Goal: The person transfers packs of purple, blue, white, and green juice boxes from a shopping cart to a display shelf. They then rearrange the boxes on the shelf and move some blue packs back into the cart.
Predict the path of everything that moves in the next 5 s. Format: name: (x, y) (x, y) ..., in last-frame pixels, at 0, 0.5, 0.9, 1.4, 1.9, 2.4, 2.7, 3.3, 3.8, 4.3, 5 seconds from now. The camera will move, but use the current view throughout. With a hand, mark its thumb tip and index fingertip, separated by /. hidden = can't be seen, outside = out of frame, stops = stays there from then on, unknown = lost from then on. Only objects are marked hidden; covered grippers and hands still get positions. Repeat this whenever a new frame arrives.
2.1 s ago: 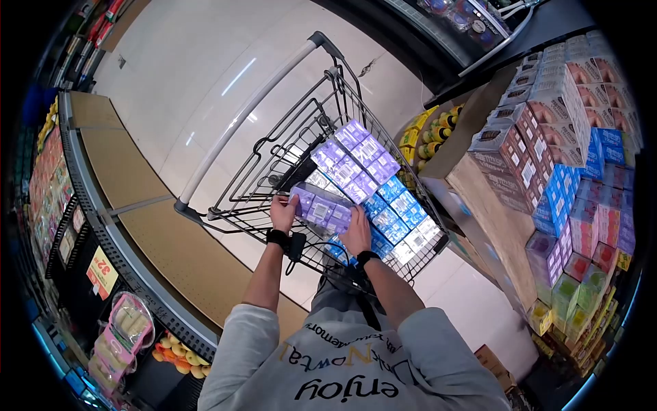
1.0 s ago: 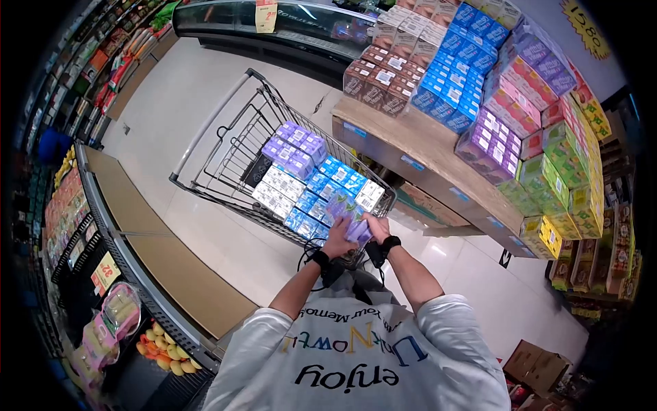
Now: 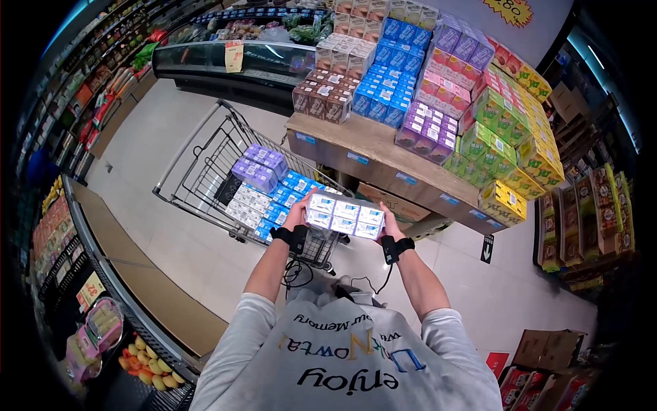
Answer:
light purple drink carton multipack: (345, 216) (341, 208) (348, 194) (327, 196) (345, 200) (361, 193) (362, 195) (385, 159) (441, 67) (452, 74) (453, 70)
left hand: (309, 198)/(317, 186) (316, 201)/(321, 198) (327, 197)/(331, 197) (294, 186)/(310, 185) (309, 182)/(321, 184) (329, 174)/(338, 177) (331, 175)/(340, 178) (349, 131)/(367, 139) (428, 63)/(422, 54) (434, 76)/(428, 59) (281, 206)/(282, 205)
right hand: (379, 199)/(364, 205) (375, 186)/(364, 187) (363, 195)/(351, 190) (368, 190)/(359, 190) (383, 190)/(377, 181) (402, 188)/(398, 180) (401, 191)/(397, 182) (421, 160)/(419, 154) (471, 77)/(483, 56) (460, 91)/(474, 68) (344, 173)/(339, 170)

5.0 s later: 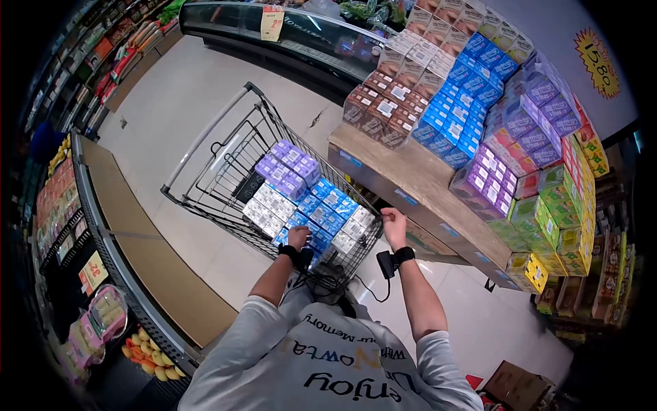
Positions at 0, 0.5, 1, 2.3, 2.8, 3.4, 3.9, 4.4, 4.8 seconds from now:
light purple drink carton multipack: (280, 177) (280, 177) (276, 176) (326, 230) (351, 243) (420, 236) (446, 229) (453, 228) (482, 210)
left hand: (308, 227)/(309, 224) (280, 194)/(272, 187) (269, 172)/(266, 173) (306, 207)/(310, 216) (328, 215)/(335, 221) (395, 199)/(399, 209) (421, 196)/(428, 206) (431, 197)/(439, 207) (469, 194)/(463, 183)
right hand: (387, 214)/(383, 209) (301, 191)/(304, 180) (283, 186)/(290, 164) (342, 213)/(350, 217) (385, 245)/(374, 244) (460, 242)/(448, 240) (491, 240)/(479, 231) (497, 236)/(484, 229) (512, 229)/(512, 211)

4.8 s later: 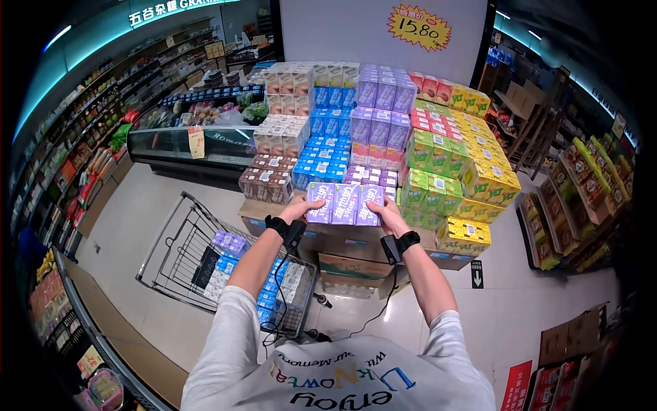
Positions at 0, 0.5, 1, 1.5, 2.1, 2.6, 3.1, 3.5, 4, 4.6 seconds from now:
light purple drink carton multipack: (345, 204) (385, 103) stops
light purple drink carton multipack: (231, 245) (231, 245) (231, 245) (231, 245) (231, 245) (229, 243) (231, 248) (236, 263) (276, 283) (287, 265)
left hand: (321, 198)/(321, 195) (364, 103)/(354, 90) (363, 121)/(351, 110) (307, 232)/(308, 229) (231, 287)/(229, 288) (217, 281)/(217, 284) (225, 282)/(224, 283) (224, 273)/(213, 254) (264, 283)/(264, 265) (250, 254)/(261, 255)
right hand: (368, 200)/(370, 190) (406, 108)/(421, 92) (408, 115)/(417, 97) (337, 193)/(332, 183) (276, 272)/(272, 263) (230, 249)/(224, 237) (224, 252)/(230, 232) (228, 254)/(231, 261) (294, 274)/(285, 285) (324, 250)/(310, 251)

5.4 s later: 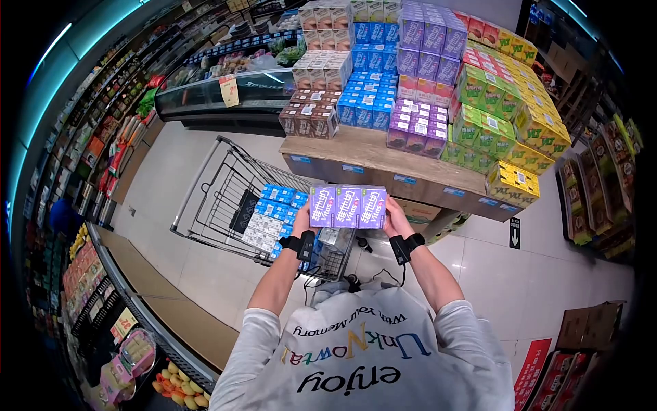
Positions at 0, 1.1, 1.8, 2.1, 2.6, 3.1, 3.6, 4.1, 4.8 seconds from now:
light purple drink carton multipack: (348, 208) (362, 193) (414, 85) (425, 98) stops
white and green drink carton multipack: (332, 236) (332, 236) (332, 236) (332, 236) (332, 236) (332, 236) (332, 236) (332, 211) (331, 212)
left hand: (311, 197)/(321, 196) (321, 176)/(338, 181) (394, 85)/(391, 82) (402, 98)/(399, 88) (338, 144)/(338, 138) (272, 232)/(272, 229) (282, 221)/(286, 221) (286, 225)/(289, 226) (284, 213)/(288, 215)
right hand: (383, 197)/(377, 192) (397, 176)/(387, 179) (436, 80)/(447, 60) (435, 115)/(435, 88) (390, 146)/(387, 132) (330, 209)/(328, 208) (329, 233)/(337, 223) (316, 224)/(335, 203) (317, 221)/(335, 200)

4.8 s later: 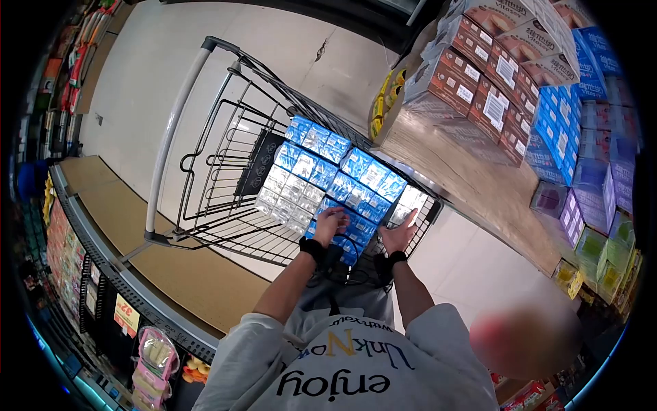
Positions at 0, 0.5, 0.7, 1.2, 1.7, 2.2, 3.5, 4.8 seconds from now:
white and green drink carton multipack: (404, 211) (402, 225) (409, 237) (399, 224) (373, 216) (405, 228) (502, 257) hidden
left hand: (341, 210)/(343, 207) (362, 217)/(359, 208) (381, 212)/(372, 206) (358, 192)/(376, 204) (318, 200)/(337, 194) (352, 220)/(370, 213) (496, 284)/(499, 251) unknown
right hand: (385, 225)/(420, 207) (405, 236)/(422, 220) (419, 254)/(434, 233) (438, 243)/(424, 237) (432, 231)/(403, 218) (467, 254)/(451, 232) (527, 296)/(550, 251) unknown

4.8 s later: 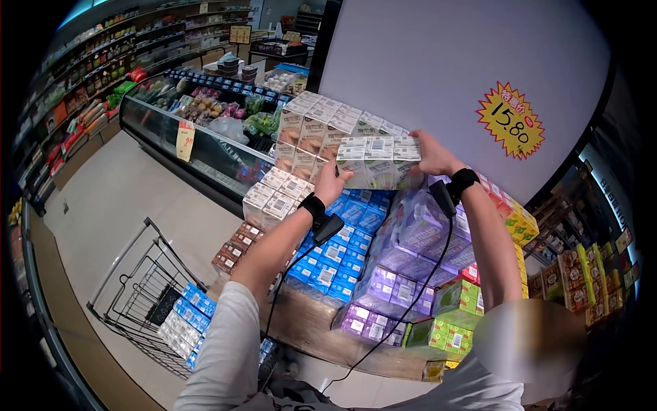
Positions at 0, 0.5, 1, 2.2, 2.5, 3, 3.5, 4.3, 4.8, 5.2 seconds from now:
white and green drink carton multipack: (378, 162) (377, 171) (377, 167) (372, 182) (362, 187) (362, 187) (362, 187) (362, 187) (362, 187) hidden
left hand: (349, 172)/(346, 161) (345, 171)/(344, 158) (347, 162)/(342, 154) (342, 172)/(341, 164) (342, 185)/(341, 171) (298, 222)/(293, 212) (206, 362)/(203, 357) (168, 357)/(168, 353) (163, 325)/(163, 321) (166, 327)/(167, 326)
right hand: (412, 167)/(414, 133) (412, 186)/(412, 156) (408, 178)/(410, 151) (404, 177)/(399, 166) (398, 165)/(396, 156) (331, 192)/(330, 182) (226, 338)/(224, 335) (230, 389)/(232, 384) (181, 354)/(187, 341) (177, 350)/(180, 335)

